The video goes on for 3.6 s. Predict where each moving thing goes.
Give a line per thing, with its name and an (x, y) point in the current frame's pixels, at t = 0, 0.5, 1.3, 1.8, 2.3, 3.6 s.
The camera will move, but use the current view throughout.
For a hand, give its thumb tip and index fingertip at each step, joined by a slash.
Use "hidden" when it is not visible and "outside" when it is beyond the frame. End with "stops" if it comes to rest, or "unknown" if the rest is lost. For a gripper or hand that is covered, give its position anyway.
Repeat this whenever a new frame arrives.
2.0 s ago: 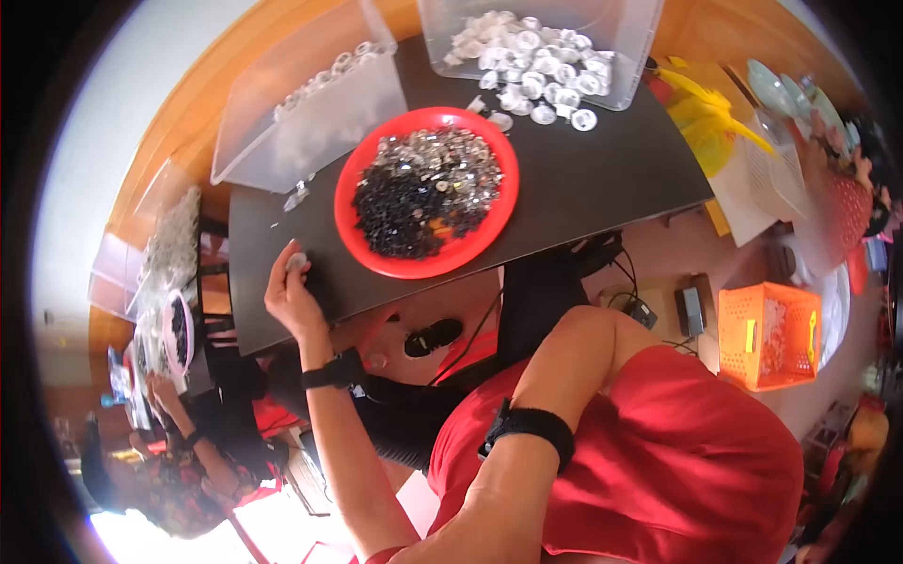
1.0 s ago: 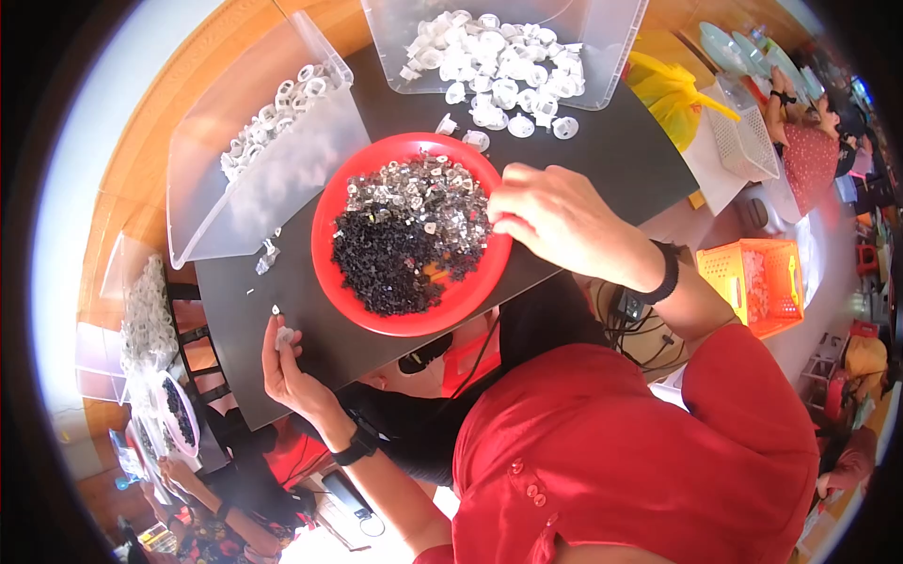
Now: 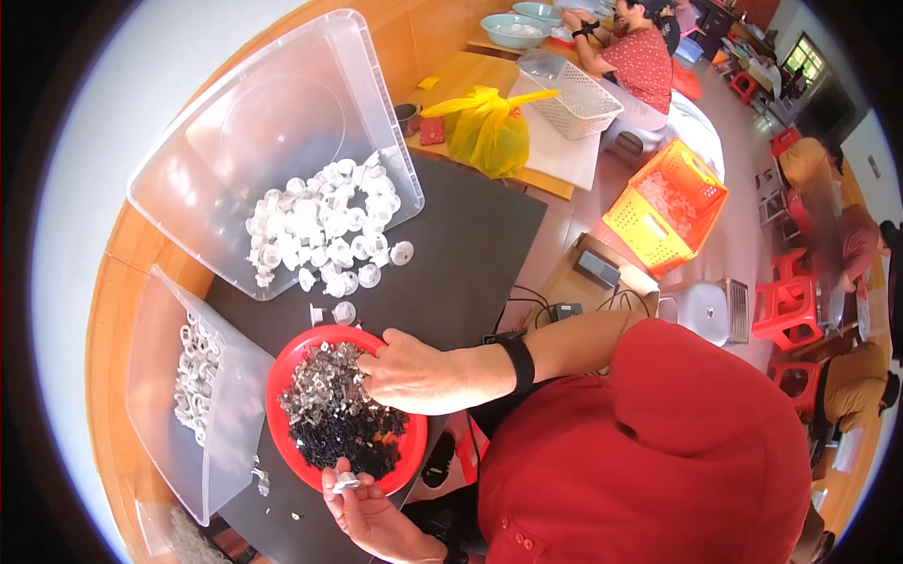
white plastic socket cap: (346, 484) (354, 451) (342, 479) (349, 485) (353, 480) (375, 470)
left hand: (339, 493)/(319, 467) (343, 469)/(334, 436) (335, 493)/(320, 467) (346, 498)/(332, 476) (351, 491)/(340, 474) (369, 458)/(373, 452)
right hand: (394, 394)/(395, 388) (368, 393)/(363, 392) (385, 388)/(380, 381) (398, 389)/(399, 389) (412, 407)/(413, 398) (374, 439)/(373, 435)

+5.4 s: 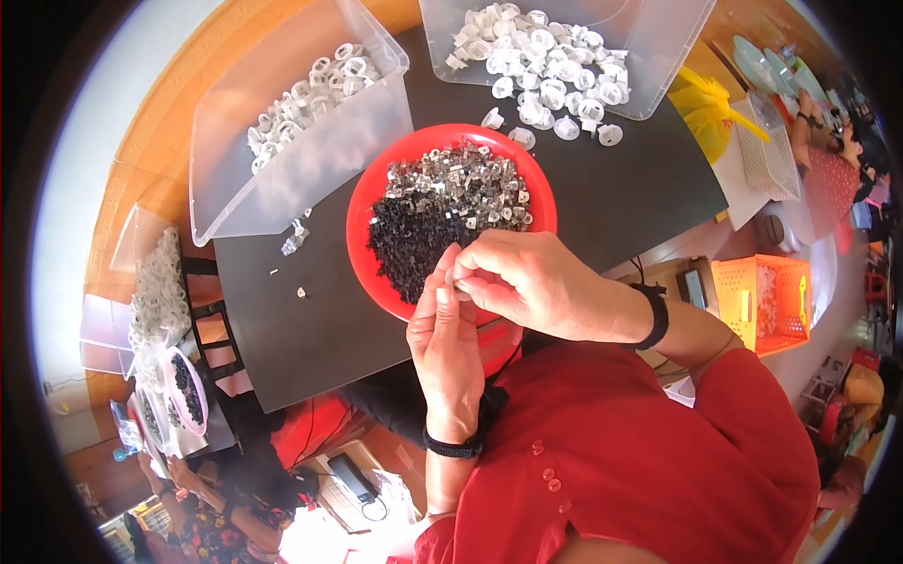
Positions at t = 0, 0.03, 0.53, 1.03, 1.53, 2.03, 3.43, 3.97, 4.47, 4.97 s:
white plastic socket cap: (453, 281) (453, 281) (454, 285) (417, 229) (370, 158) (322, 82) hidden hidden hidden hidden
white plastic socket cap: (492, 120) (492, 120) (492, 120) (492, 120) (492, 120) (492, 120) (469, 266) (435, 281) stops
left hand: (440, 286)/(450, 251) (441, 288)/(449, 251) (455, 298)/(442, 255) (469, 292)/(458, 251) (484, 282)/(466, 233) (455, 294)/(431, 251) (455, 277)/(441, 235) (421, 285)/(415, 255) (427, 285)/(422, 256) (429, 287)/(426, 258)
right hand: (473, 288)/(478, 278) (473, 289)/(478, 279) (478, 296)/(486, 288) (480, 289)/(483, 276) (492, 273)/(485, 263) (362, 89)/(377, 81) (475, 244)/(488, 238) (538, 223)/(541, 221) stops

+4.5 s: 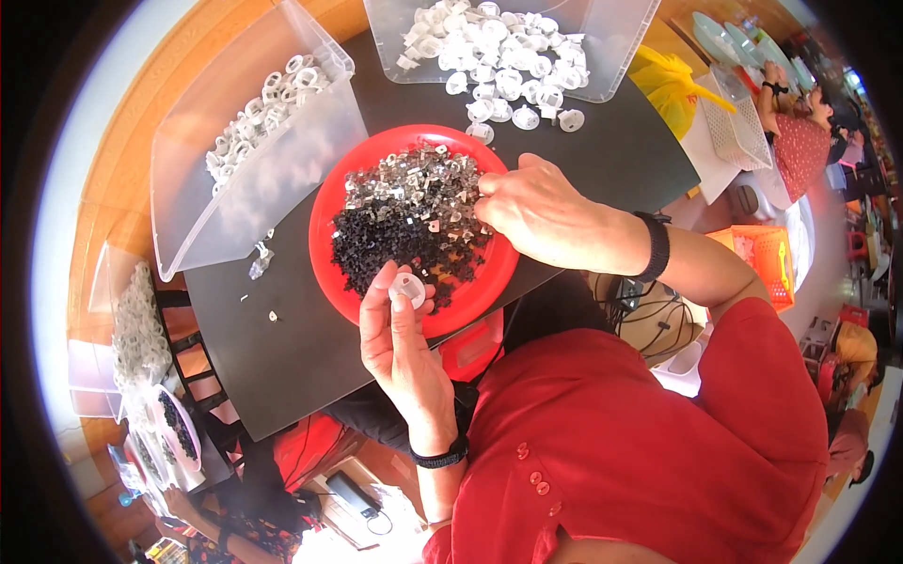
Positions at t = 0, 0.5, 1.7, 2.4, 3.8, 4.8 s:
white plastic socket cap: (406, 292) (409, 292) (441, 291) (439, 273) (409, 281) (393, 294)
small metal clip: hidden hidden (432, 270) (429, 252) hidden hidden
left hand: (395, 295)/(388, 265) (398, 297)/(392, 267) (426, 281)/(432, 273) (418, 285)/(416, 246) (408, 285)/(399, 249) (381, 297)/(381, 270)
right hand: (500, 216)/(504, 219) (503, 222)/(509, 217) (452, 260)/(440, 251) (452, 249)/(455, 240) (431, 267)/(432, 261) (486, 256)/(500, 257)

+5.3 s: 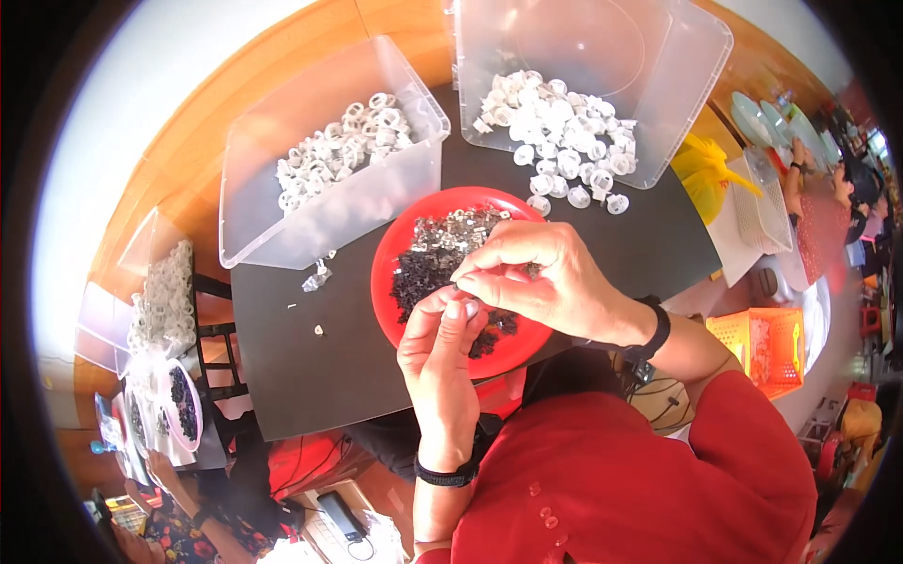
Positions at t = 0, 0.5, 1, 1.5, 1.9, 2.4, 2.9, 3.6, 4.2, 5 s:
white plastic socket cap: hidden hidden hidden (443, 331) (446, 312) (451, 311) (446, 314) (451, 297) (456, 284) hidden
white plastic socket cap: (617, 203) (617, 203) (617, 203) (617, 203) (617, 203) (617, 203) (617, 203) (617, 203) (617, 203) (622, 185)
small metal contact: (456, 286) (444, 303) (449, 311) hidden hidden hidden hidden hidden hidden hidden
left hand: (446, 306)/(455, 293) (433, 311)/(445, 309) (435, 313)/(448, 313) (458, 324)/(466, 327) (420, 309)/(442, 286) (428, 315)/(447, 283) (427, 322)/(434, 288) (431, 313)/(429, 283) (411, 318)/(433, 279) (427, 322)/(439, 302)
right hand: (478, 285)/(472, 275) (463, 306)/(452, 291) (469, 314)/(460, 305) (495, 322)/(499, 316) (482, 307)/(488, 297) (471, 316)/(476, 305) (466, 324)/(469, 315) (461, 315)/(451, 301) (460, 278)/(468, 269) (606, 200)/(615, 187)

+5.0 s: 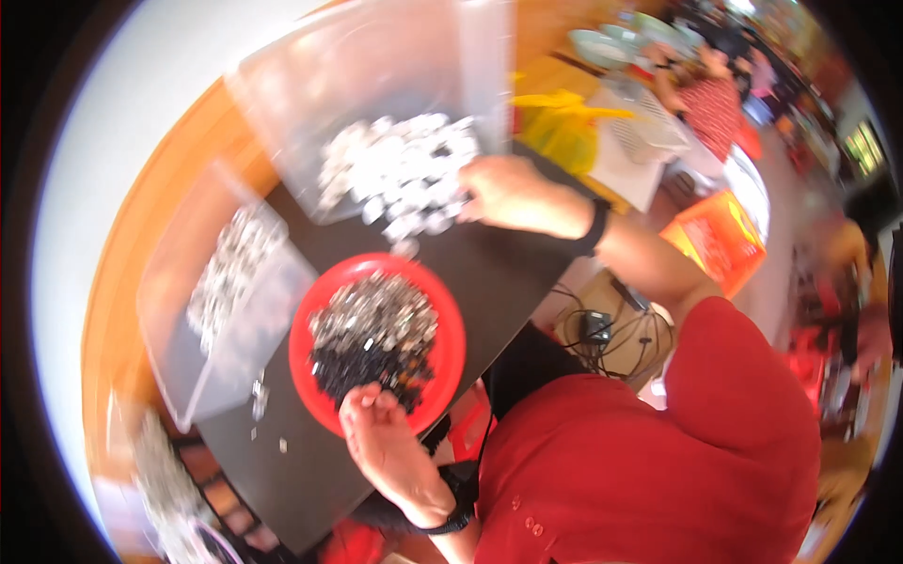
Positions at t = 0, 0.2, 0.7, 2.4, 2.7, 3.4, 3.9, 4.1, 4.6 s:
white plastic socket cap: (464, 197) (468, 226) (480, 320) (476, 400) (427, 381) (391, 376) (382, 356) (370, 361) (367, 382)
left hand: (349, 412)/(353, 390) (362, 389)/(366, 364) (423, 327)/(445, 293) (446, 377)/(439, 324) (390, 395)/(386, 348) (372, 381)/(371, 351) (368, 371)/(363, 343) (352, 373)/(361, 344) (333, 384)/(359, 351)
right hand: (464, 214)/(468, 196) (457, 230)/(465, 225) (454, 340)/(455, 325) unknown

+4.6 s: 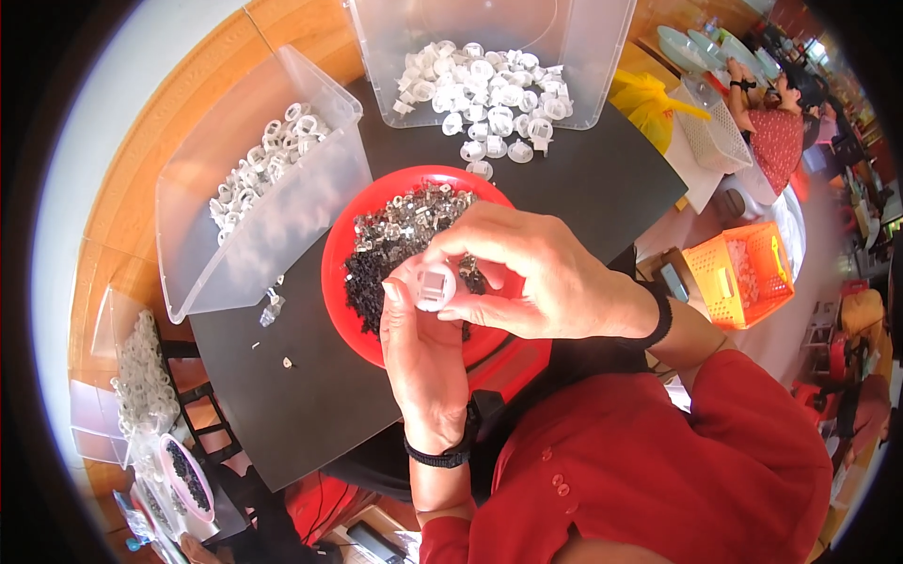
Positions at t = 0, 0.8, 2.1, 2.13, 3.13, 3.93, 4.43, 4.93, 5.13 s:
white plastic socket cap: (432, 286) (350, 297) (343, 300) (342, 300) (356, 299) (410, 320) (406, 310) stops
left hand: (384, 283)/(424, 252) (314, 308)/(344, 258) (313, 310)/(339, 261) (312, 310)/(338, 261) (324, 303)/(351, 266) (425, 281)/(423, 270) (419, 271)/(424, 270) (424, 277)/(422, 269) (428, 276)/(431, 271)
right hand: (460, 305)/(441, 259) (511, 256)/(512, 256) (457, 258)/(456, 253) (456, 258)/(456, 253) (457, 253)/(459, 249) (452, 266)/(452, 257) (447, 266)/(450, 268) (454, 255)/(452, 262) (451, 258)/(452, 261)

